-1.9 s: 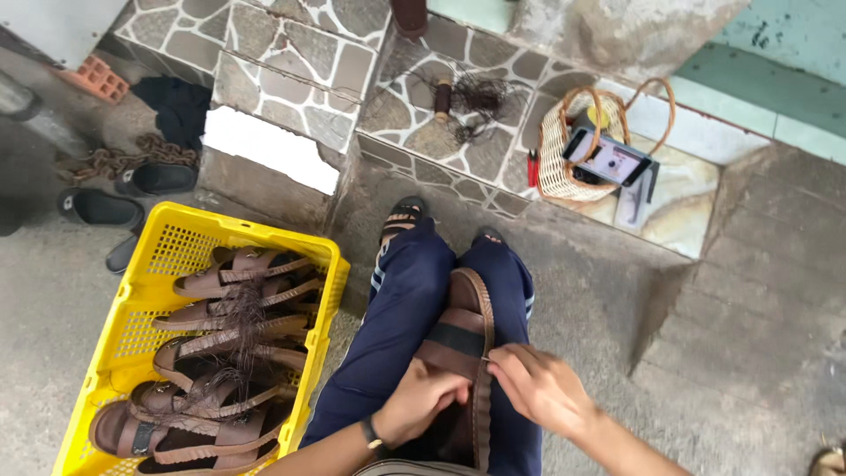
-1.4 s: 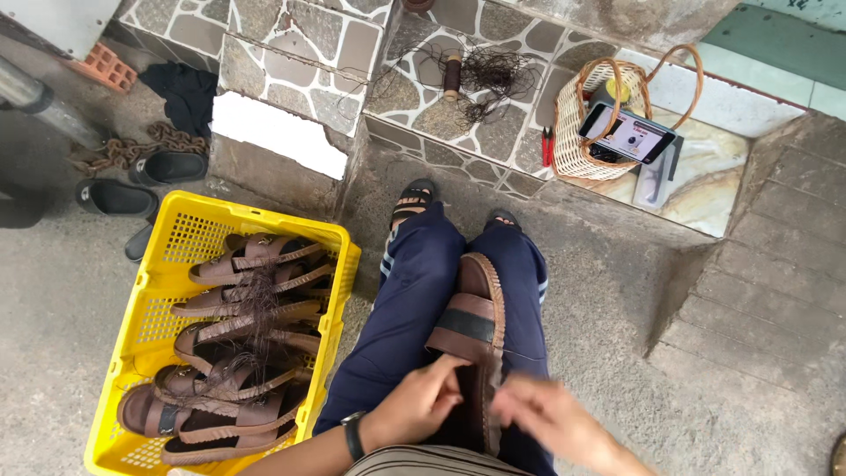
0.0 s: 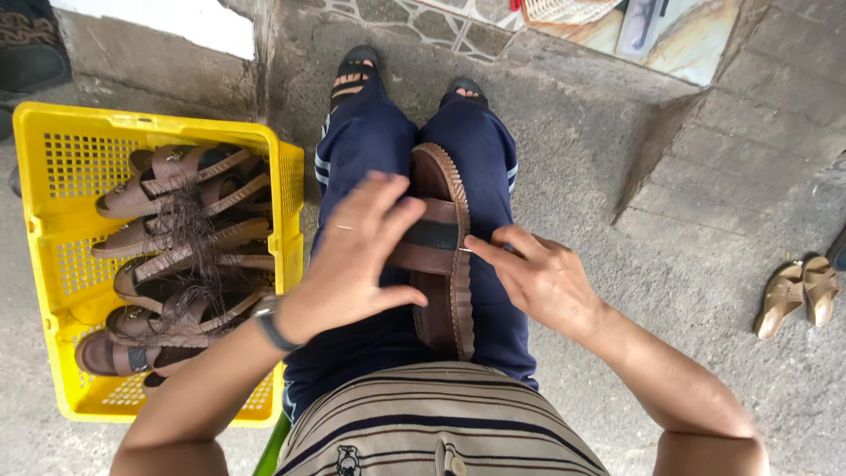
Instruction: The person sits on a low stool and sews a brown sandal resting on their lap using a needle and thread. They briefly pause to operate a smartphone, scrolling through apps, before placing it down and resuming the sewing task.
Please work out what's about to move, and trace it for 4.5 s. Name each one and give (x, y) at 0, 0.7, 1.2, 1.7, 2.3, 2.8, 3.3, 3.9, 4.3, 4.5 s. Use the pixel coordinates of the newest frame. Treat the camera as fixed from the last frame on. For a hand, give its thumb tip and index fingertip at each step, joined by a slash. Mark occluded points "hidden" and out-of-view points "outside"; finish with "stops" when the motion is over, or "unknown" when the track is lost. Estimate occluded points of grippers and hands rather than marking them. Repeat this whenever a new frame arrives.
sewing awl with wooden handle: (481, 251) (476, 253) (482, 255) (480, 253) (487, 252) (491, 251) (498, 283) (665, 213) (510, 269) (492, 265)
dark sewing thread: hidden hidden hidden hidden hidden hidden (430, 291) (285, 260) (410, 276) hidden
left hand: (424, 300)/(415, 204) (457, 293)/(455, 196) (438, 318)/(444, 302) (377, 350)/(405, 355) (438, 293)/(436, 282) (432, 283)/(434, 278) (412, 324)/(418, 298) (196, 277)/(213, 246) (400, 294)/(390, 311) (367, 274)/(375, 302)
right hand: (502, 261)/(470, 249) (478, 256)/(463, 244) (480, 267)/(475, 250) (481, 263)/(479, 251) (487, 259)/(473, 246) (505, 267)/(476, 251) (485, 297)/(485, 282) (659, 225)/(655, 218) (501, 257)/(493, 232) (502, 242)/(465, 226)

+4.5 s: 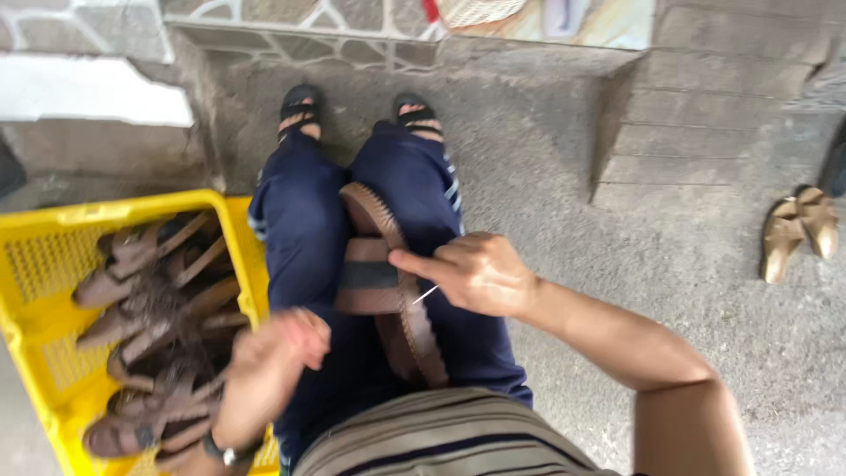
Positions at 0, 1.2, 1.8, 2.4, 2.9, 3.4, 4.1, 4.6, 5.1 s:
sewing awl with wooden handle: (435, 290) (418, 267) (438, 276) (438, 292) (454, 287) (442, 282) (425, 274) (433, 266) (428, 276)
dark sewing thread: hidden hidden hidden (379, 320) (376, 317) (295, 318) (296, 304) hidden hidden
left hand: (296, 335)/(315, 359) (334, 385)/(353, 376) (399, 306)/(399, 306) (379, 343)/(376, 332) (375, 335)/(372, 325) (136, 354)/(126, 327) (250, 291)/(258, 304) (413, 320)/(400, 228) (344, 337)/(330, 323)
right hand: (443, 262)/(398, 258) (424, 278)/(419, 272) (453, 280)/(433, 267) (448, 290)/(416, 262) (442, 287)/(424, 277) unknown

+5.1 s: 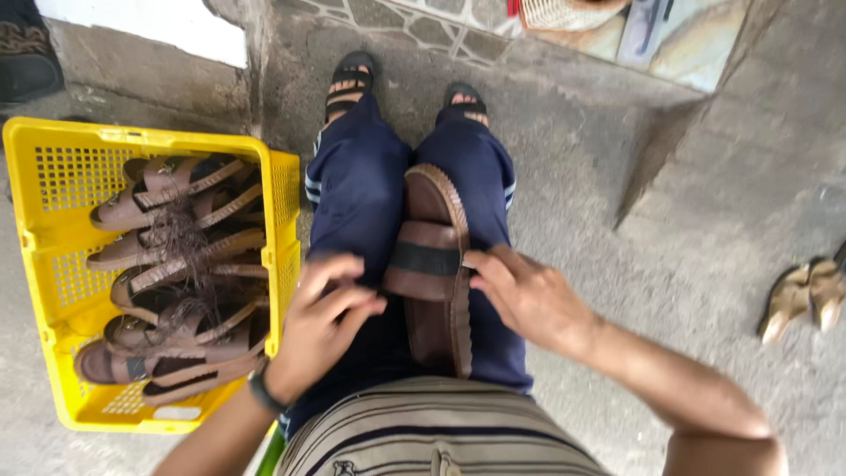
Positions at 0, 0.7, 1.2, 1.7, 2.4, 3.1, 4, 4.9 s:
sewing awl with wooden handle: (480, 270) (472, 261) (479, 259) (484, 260) (469, 261) (533, 261) (527, 283) (503, 276)
dark sewing thread: hidden hidden hidden (422, 294) (416, 295) (409, 295) (407, 309) hidden
left hand: (388, 311)/(379, 294) (404, 360)/(430, 364) (440, 297)/(438, 299) (434, 302)/(424, 287) (444, 287)/(435, 286) (430, 295)/(429, 297) (379, 338)/(392, 334) (381, 307)/(364, 292)
right hand: (476, 281)/(470, 263) (471, 273)/(465, 256) (483, 267)/(472, 257) (508, 273)/(473, 262) (469, 269)/(464, 266) (563, 268)/(505, 250) (502, 281)/(493, 274) (484, 289)/(486, 249)

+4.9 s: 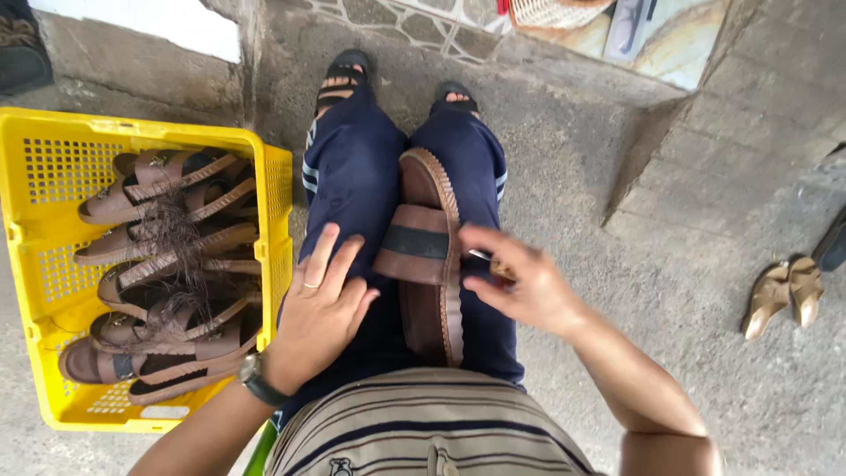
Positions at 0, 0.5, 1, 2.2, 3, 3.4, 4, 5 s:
sewing awl with wooden handle: (494, 263) (473, 255) (468, 241) (474, 249) (553, 296) (501, 253) (476, 241) (475, 241)
left hand: (375, 298)/(358, 283) (309, 308)/(316, 318) (450, 304)/(460, 210) (430, 282)/(433, 285) (326, 315)/(337, 299) (375, 306)/(354, 291) (356, 263)/(332, 215) (384, 294)/(376, 277)
right hand: (476, 277)/(477, 237) (463, 255)/(452, 226) (490, 255)/(464, 244) (486, 262)/(465, 245) (584, 281)/(580, 263) (483, 274)/(483, 215) (490, 252)/(462, 237) (473, 254)/(466, 241)

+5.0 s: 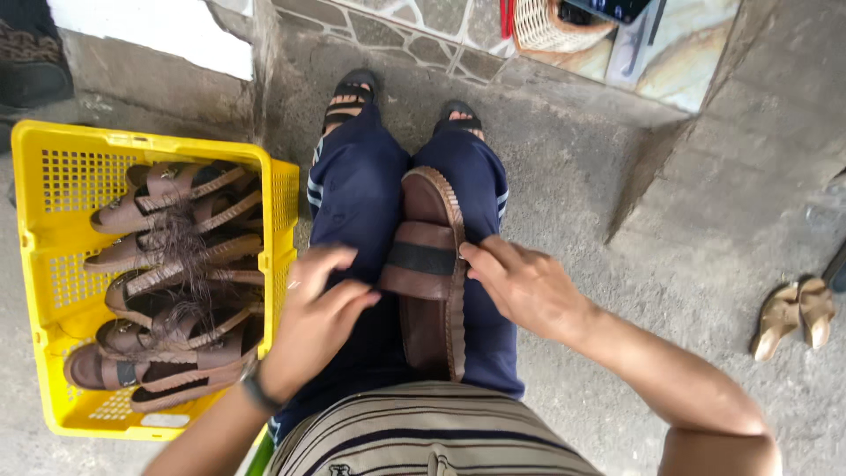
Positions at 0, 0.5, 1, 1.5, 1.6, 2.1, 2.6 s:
sewing awl with wooden handle: (475, 259) (469, 262) (567, 263) (497, 279) (515, 296) (504, 277) (657, 274)
left hand: (383, 308)/(376, 290) (433, 295)/(428, 296) (426, 300)/(426, 295) (403, 339)/(406, 322) (396, 336)/(402, 322) (393, 330)/(399, 317) (237, 324)/(245, 312)
right hand: (472, 272)/(465, 259) (481, 268)/(465, 258) (562, 262)/(527, 245) (472, 281)/(472, 272) (475, 303)/(478, 296) (476, 286)/(468, 268) (629, 268)/(627, 271)

